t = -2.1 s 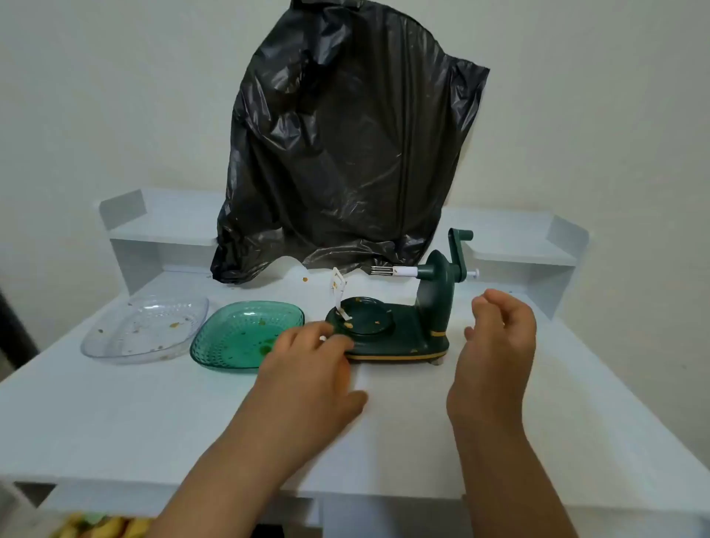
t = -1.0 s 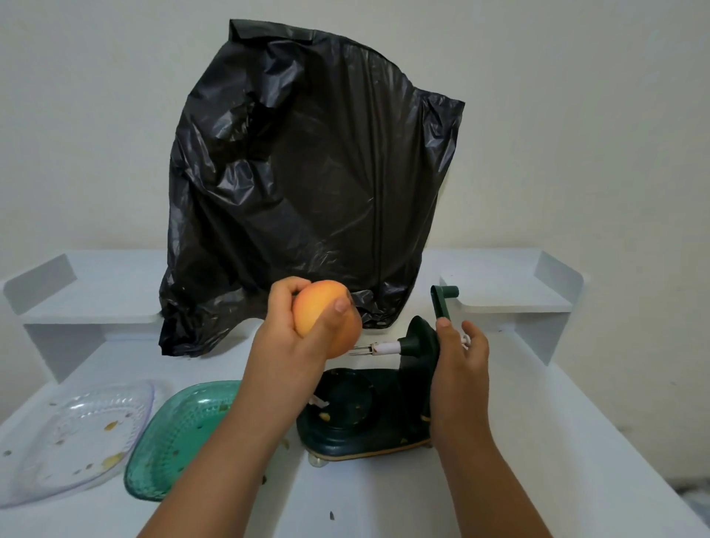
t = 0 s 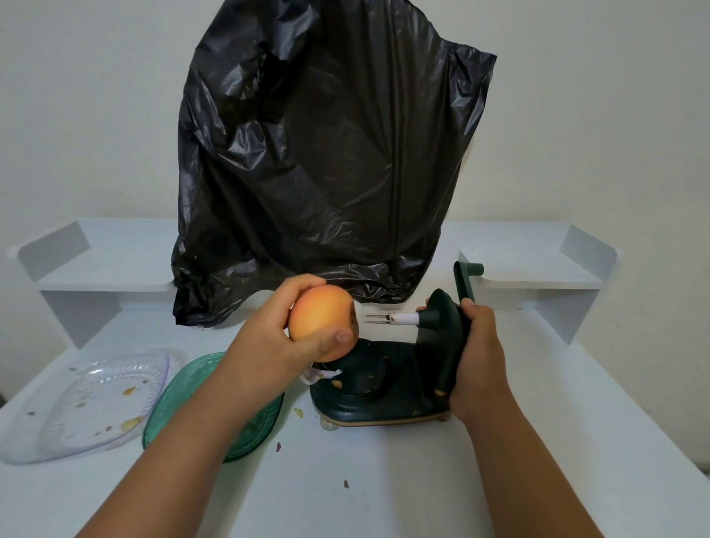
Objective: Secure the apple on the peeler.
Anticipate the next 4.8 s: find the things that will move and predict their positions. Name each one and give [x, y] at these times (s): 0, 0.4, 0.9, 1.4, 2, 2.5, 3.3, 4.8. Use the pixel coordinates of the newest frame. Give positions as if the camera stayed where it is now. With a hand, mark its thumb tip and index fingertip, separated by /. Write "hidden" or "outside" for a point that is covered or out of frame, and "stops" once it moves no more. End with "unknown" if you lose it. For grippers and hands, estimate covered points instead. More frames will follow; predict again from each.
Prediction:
red-yellow apple: [323, 322] [336, 324] [337, 326] [332, 332] [341, 324] [354, 324] [365, 325] [335, 322]
left hand: [352, 332]/[330, 280] [369, 351]/[343, 286] [357, 332]/[339, 285] [338, 348]/[338, 294] [345, 343]/[346, 282] [365, 352]/[370, 287] [386, 369]/[391, 289] [402, 437]/[408, 402]
right hand: [462, 303]/[425, 312] [463, 303]/[429, 311] [462, 305]/[430, 312] [462, 304]/[429, 311] [460, 304]/[427, 313] [457, 306]/[423, 319] [455, 305]/[419, 319] [433, 308]/[421, 299]

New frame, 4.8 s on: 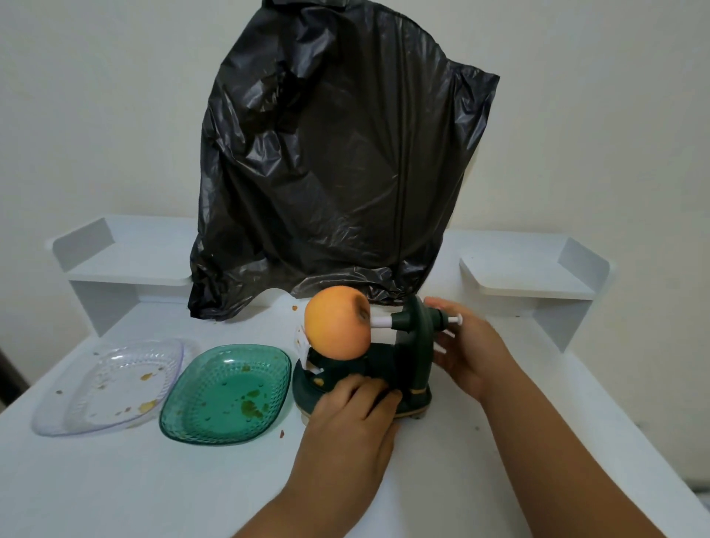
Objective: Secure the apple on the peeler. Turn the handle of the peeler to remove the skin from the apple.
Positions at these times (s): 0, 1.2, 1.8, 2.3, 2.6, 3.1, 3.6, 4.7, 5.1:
red-yellow apple: [337, 322] [338, 324] [328, 293] [325, 296] [323, 292] [326, 298] [323, 296] [323, 294] [326, 299]
dark green hand-crank apple peeler: [386, 362] [387, 365] [373, 332] [370, 331] [369, 332] [372, 337] stops
left hand: [394, 430]/[401, 398] [387, 453]/[401, 414] [371, 392]/[382, 378] [373, 385]/[381, 368] [387, 382]/[379, 375] [396, 371]/[380, 363] [395, 369]/[379, 364] [394, 375]/[380, 363] [391, 375]/[378, 367]
right hand: [430, 312]/[419, 303] [445, 298]/[429, 292] [428, 347]/[421, 359] [437, 245]/[419, 245] [414, 290]/[401, 285] [430, 344]/[433, 351] [433, 256]/[430, 242] [426, 261]/[419, 251] [429, 330]/[444, 339]

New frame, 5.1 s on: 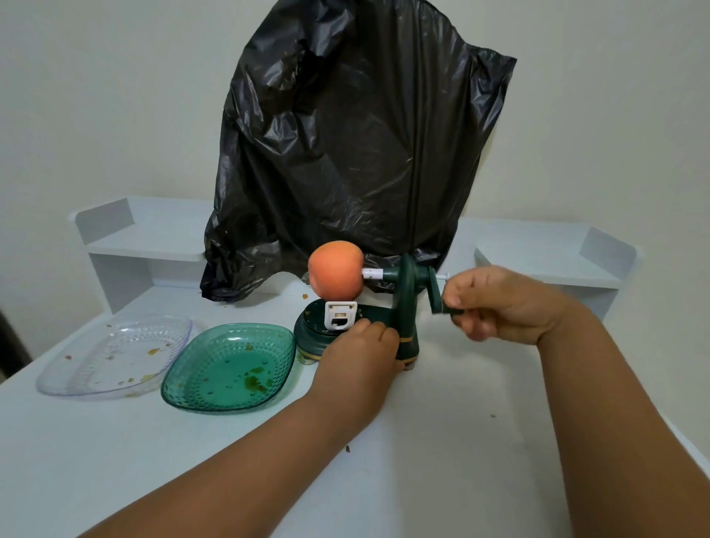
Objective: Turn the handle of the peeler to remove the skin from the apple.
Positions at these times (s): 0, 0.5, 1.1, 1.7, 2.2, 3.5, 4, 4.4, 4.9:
left hand: [401, 356]/[389, 348] [381, 390]/[384, 366] [390, 357]/[392, 341] [394, 360]/[390, 347] [391, 359]/[391, 345] [394, 351]/[393, 336] [383, 379]/[388, 363] [385, 352]/[391, 340] [384, 371]/[388, 357]
right hand: [442, 304]/[458, 313] [438, 260]/[430, 250] [448, 219]/[439, 225] [448, 276]/[449, 280] [444, 265]/[429, 260] [451, 283]/[452, 283] [432, 292]/[425, 293] [442, 271]/[444, 279] [434, 290]/[421, 291]

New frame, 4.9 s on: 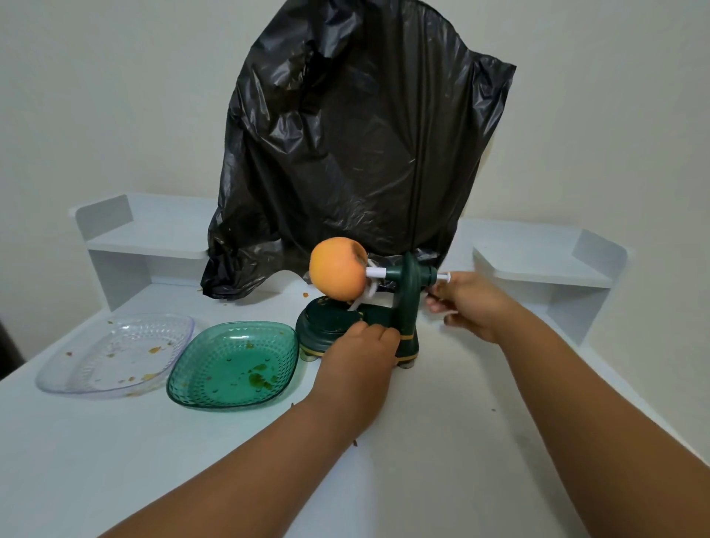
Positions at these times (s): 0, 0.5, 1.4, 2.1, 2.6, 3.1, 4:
left hand: [389, 368]/[393, 354] [393, 349]/[398, 333] stops
right hand: [437, 289]/[424, 290] [444, 318]/[439, 333] [437, 270]/[423, 274] [454, 230]/[443, 231] [443, 324]/[438, 323] [447, 231]/[440, 226] [439, 268]/[430, 264]

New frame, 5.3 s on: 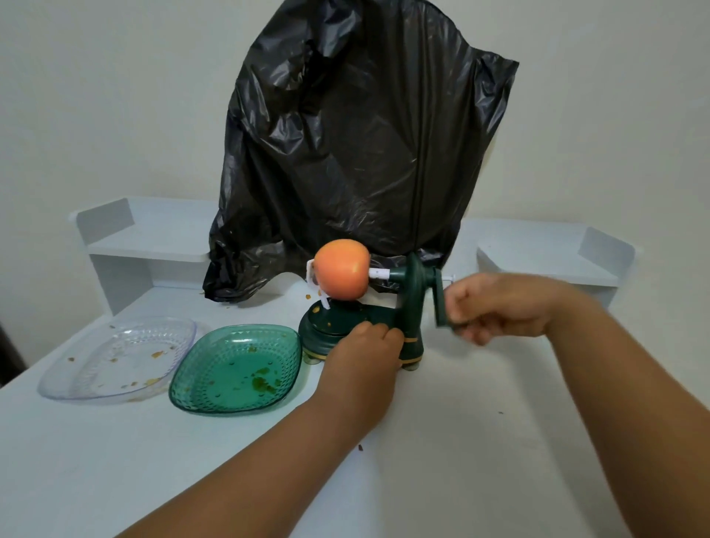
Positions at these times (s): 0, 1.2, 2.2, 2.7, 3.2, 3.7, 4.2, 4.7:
left hand: [398, 349]/[401, 337] [397, 349]/[403, 334] [400, 348]/[402, 338] [401, 345]/[402, 333] [399, 347]/[403, 334] [401, 344]/[402, 333] [413, 339]/[406, 344] [338, 282]/[319, 264]
right hand: [447, 322]/[454, 320] [455, 229]/[451, 228] [455, 237]/[461, 241] [454, 266]/[458, 265] [457, 278]/[464, 282] [455, 268]/[461, 270] [438, 283]/[439, 294] [440, 284]/[434, 298]

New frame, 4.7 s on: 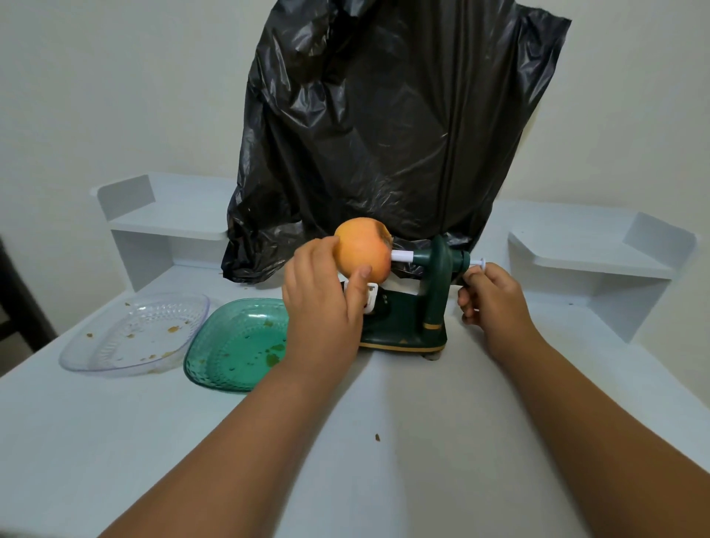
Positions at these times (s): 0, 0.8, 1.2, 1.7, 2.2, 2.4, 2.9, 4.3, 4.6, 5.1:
left hand: [359, 264]/[339, 244] [347, 296]/[343, 248] [422, 327]/[436, 313] [425, 364]/[424, 340] [404, 346]/[424, 323] [401, 349]/[424, 326] [402, 346]/[425, 327] [403, 346]/[426, 332] [401, 355]/[423, 335] [406, 350]/[425, 333]
right hand: [468, 270]/[460, 286] [468, 271]/[461, 286] [467, 289]/[463, 281] [481, 325]/[478, 320] [490, 207]/[482, 198] [470, 259]/[460, 261] [488, 223]/[495, 224] [494, 218]/[492, 222] [476, 236]/[469, 226] [490, 272]/[488, 271]

